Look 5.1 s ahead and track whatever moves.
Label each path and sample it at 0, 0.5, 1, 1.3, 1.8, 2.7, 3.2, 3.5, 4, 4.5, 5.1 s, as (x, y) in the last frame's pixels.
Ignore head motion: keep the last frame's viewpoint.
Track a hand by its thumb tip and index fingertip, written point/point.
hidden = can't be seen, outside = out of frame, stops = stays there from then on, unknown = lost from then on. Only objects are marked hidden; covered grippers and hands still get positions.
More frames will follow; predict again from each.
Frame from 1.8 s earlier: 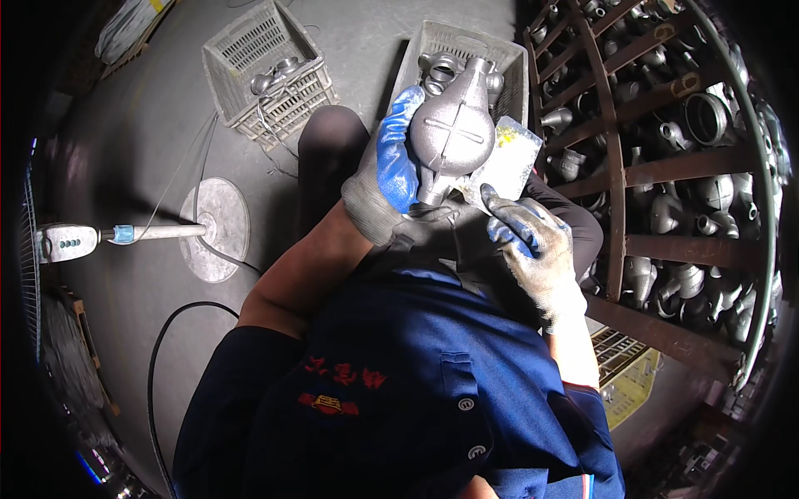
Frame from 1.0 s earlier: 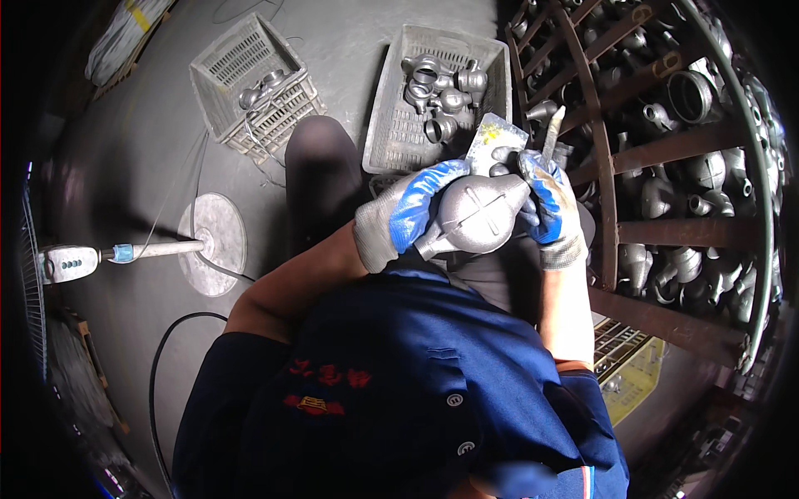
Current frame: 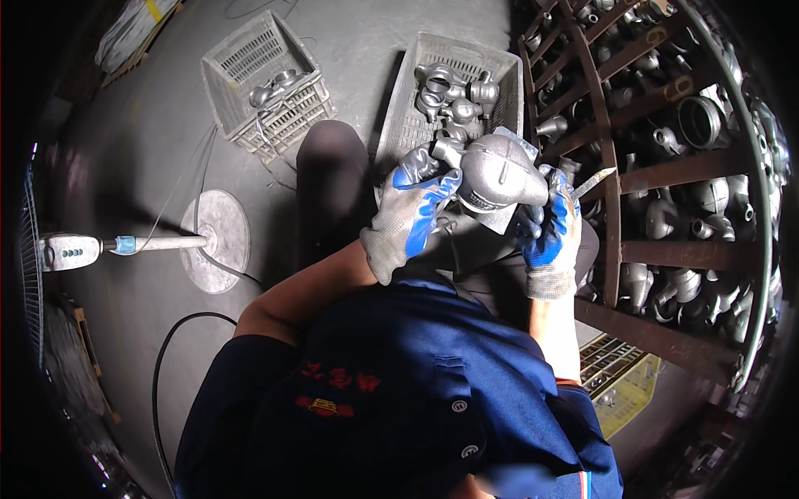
silver cast metal valve body: (497, 172) (491, 175) (498, 174) (497, 174) (507, 128) hidden hidden hidden hidden hidden hidden
silver cast metal valve body: (452, 133) (452, 133) (452, 133) (452, 133) (452, 133) (452, 133) (452, 133) (455, 132) (453, 138) (483, 109) (467, 178)
thin metal scraper blade: (589, 183) (592, 186) (590, 188) (589, 181) (605, 56) (590, 147) (583, 173) (588, 196) (584, 191) (579, 172) (534, 89)
left hand: (455, 172)/(465, 158) (454, 166)/(458, 148) (464, 184)/(465, 153) (454, 184)/(461, 152) (436, 140)/(455, 127) (425, 141)/(424, 136) (424, 103)/(434, 112) (443, 122)/(452, 127) (452, 133)/(457, 135) (451, 110)/(463, 104) (416, 152)/(453, 145)
right hand: (560, 180)/(549, 175) (556, 185)/(546, 186) (563, 184)/(548, 178) (558, 179)/(548, 178) (577, 124)/(574, 94) unknown

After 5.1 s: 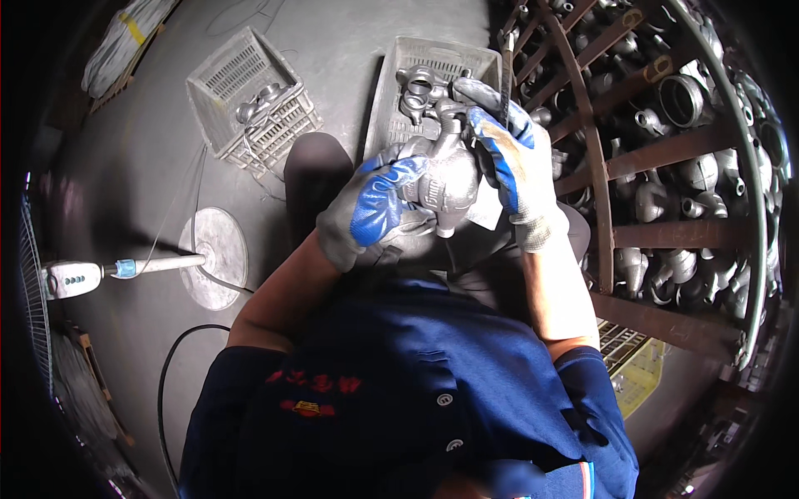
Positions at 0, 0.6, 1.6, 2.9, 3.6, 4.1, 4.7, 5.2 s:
silver cast metal valve body: (446, 178) (427, 178) (430, 193) stops
thin metal scraper blade: (506, 85) (504, 165) (493, 201) (489, 194) (483, 200) (481, 202) (483, 200) (485, 196)
left hand: (395, 158)/(431, 147) (414, 182)/(442, 153) (391, 148)/(427, 151) (391, 156)/(443, 152) (420, 198)/(443, 150) (422, 167)/(448, 152) (436, 170)/(450, 149) (432, 174)/(459, 161)
right hand: (477, 116)/(468, 93) (515, 199)/(505, 162) (525, 229)/(513, 203) (526, 233)/(510, 204) (518, 238)/(499, 210) (513, 227)/(497, 210) (517, 225)/(500, 210) (525, 232)/(507, 203)

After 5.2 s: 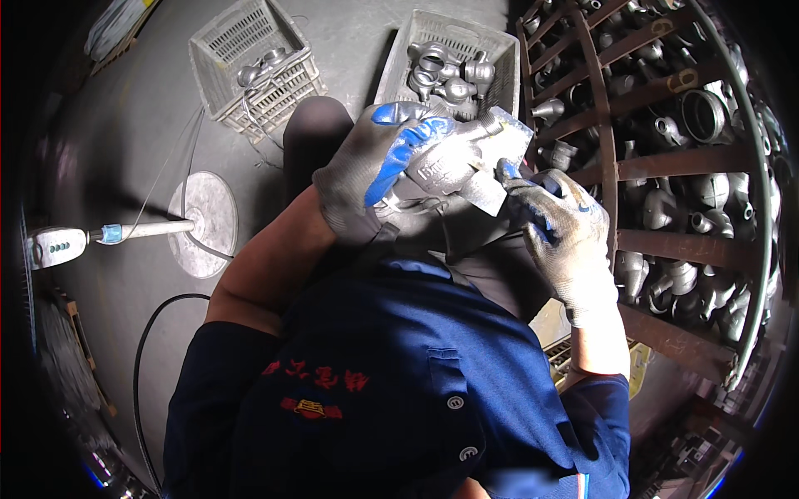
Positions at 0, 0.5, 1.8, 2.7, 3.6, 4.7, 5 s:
silver cast metal valve body: (444, 162) (446, 164) (448, 164) (452, 168) (455, 165) (464, 174) (467, 176)
thin metal scraper blade: (499, 180) (496, 189) (499, 185) (504, 180) (501, 181) (514, 185) (478, 209)
left hand: (450, 148)/(479, 138) (450, 156)/(468, 132) (443, 136)/(462, 133) (437, 132)/(460, 127) (461, 200)/(472, 117) (441, 143)/(472, 132) (457, 160)/(476, 141)
right hand: (536, 222)/(522, 190) (537, 222)/(520, 200) (535, 211)/(515, 186) (553, 223)/(533, 188) (538, 221)/(527, 189) (536, 226)/(531, 185) (489, 228)/(490, 183)

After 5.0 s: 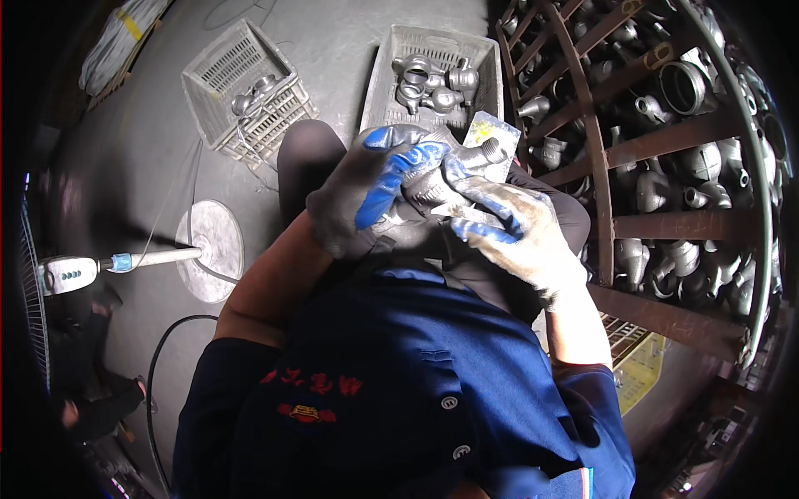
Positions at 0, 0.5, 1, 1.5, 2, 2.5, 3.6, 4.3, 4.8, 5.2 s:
silver cast metal valve body: (437, 180) (440, 171) (428, 155) (434, 145) (433, 141) (434, 155) (428, 149) stops
thin metal scraper blade: (459, 212) (468, 196) (521, 187) (490, 193) (497, 189) (501, 178) (472, 179) (481, 186) (479, 186) (472, 179)
left hand: (422, 165)/(445, 146) (387, 164)/(443, 137) (404, 172)/(427, 126) (429, 164)/(440, 122) (434, 173)/(444, 139) (390, 189)/(403, 149) (400, 189)/(429, 162) (417, 170)/(441, 137) (420, 176)/(440, 142) (427, 179)/(435, 145)
right hand: (472, 229)/(469, 185) (468, 218)/(469, 179) (483, 210)/(475, 196) (454, 213)/(448, 198) (473, 208)/(454, 198) (502, 200)/(510, 156) (500, 225)/(488, 187) (501, 218)/(493, 186) (495, 219)/(492, 189) (504, 216)/(496, 191)

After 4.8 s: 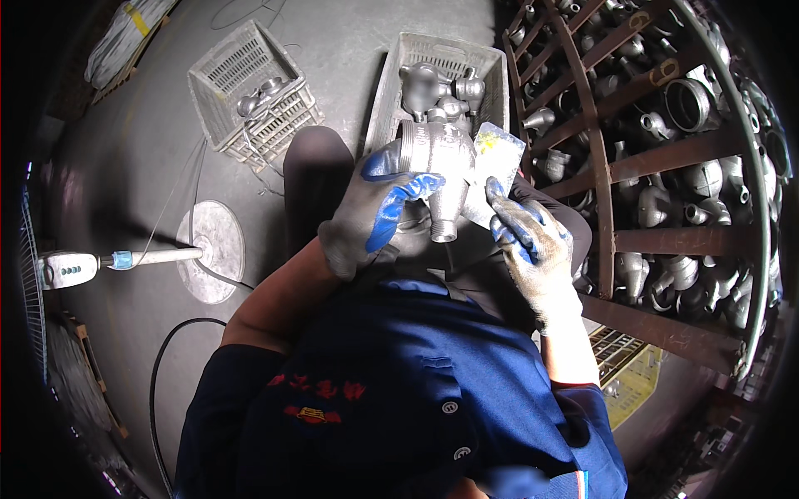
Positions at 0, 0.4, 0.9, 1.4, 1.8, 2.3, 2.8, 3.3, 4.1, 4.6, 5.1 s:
silver cast metal valve body: (441, 157) (438, 157) (437, 158) (440, 161) (439, 161) (441, 164) (448, 172) (447, 166) (443, 160) (449, 163) (454, 181)
thin metal scraper blade: (486, 200) (480, 193) (491, 185) (491, 200) (484, 200) (485, 198) (493, 197) (486, 196) (487, 192) (512, 168) (511, 151)
left hand: (430, 189)/(451, 156) (437, 192)/(445, 158) (435, 191)/(445, 157) (440, 199)/(454, 155) (436, 192)/(449, 154) (446, 216)/(445, 169) (436, 227)/(431, 174) (440, 219)/(442, 159) (429, 191)/(443, 163) (436, 197)/(450, 164) (422, 229)/(425, 187)
right hand: (501, 232)/(499, 203) (510, 230)/(502, 205) (517, 217)/(505, 192) (504, 222)/(500, 190) (505, 230)/(500, 199) (508, 234)/(500, 202) (517, 230)/(508, 204) (517, 232)/(506, 203) (506, 226)/(500, 199) (488, 200)/(519, 150) (491, 186)/(488, 148)

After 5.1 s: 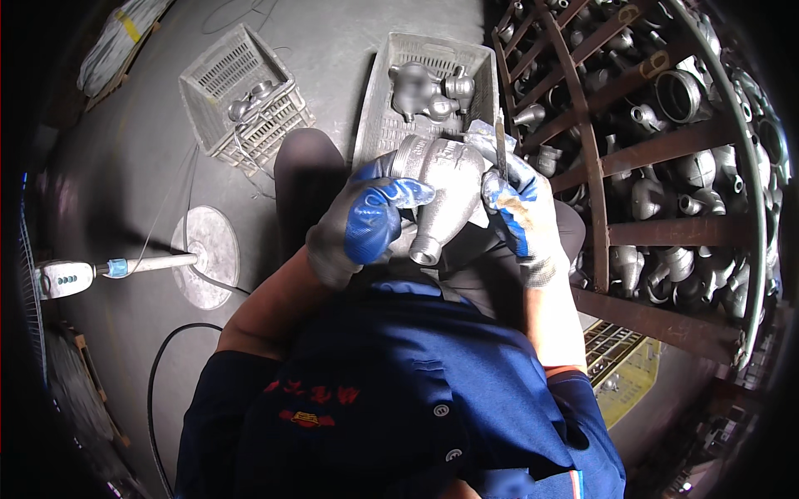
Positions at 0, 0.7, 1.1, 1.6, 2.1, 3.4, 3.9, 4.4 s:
silver cast metal valve body: (444, 178) (445, 166) (439, 175) (436, 178) (433, 177) (436, 160) (438, 170) (432, 173)
thin metal scraper blade: (501, 147) (477, 133) (499, 156) (512, 143) (525, 151) (525, 181) (491, 187) (492, 179)
left hand: (413, 228)/(415, 186) (439, 205)/(453, 161) (419, 223)/(424, 166) (414, 186)/(426, 158) (425, 195)/(437, 160) (426, 211)/(428, 159) (410, 195)/(424, 156) (427, 207)/(403, 141)
right hand: (481, 182)/(478, 145) (455, 190)/(475, 136) (467, 196)/(480, 150) (480, 181)/(493, 139) (493, 183)/(500, 143) (492, 200)/(490, 172) (480, 201)/(483, 169) (482, 209)/(478, 172)

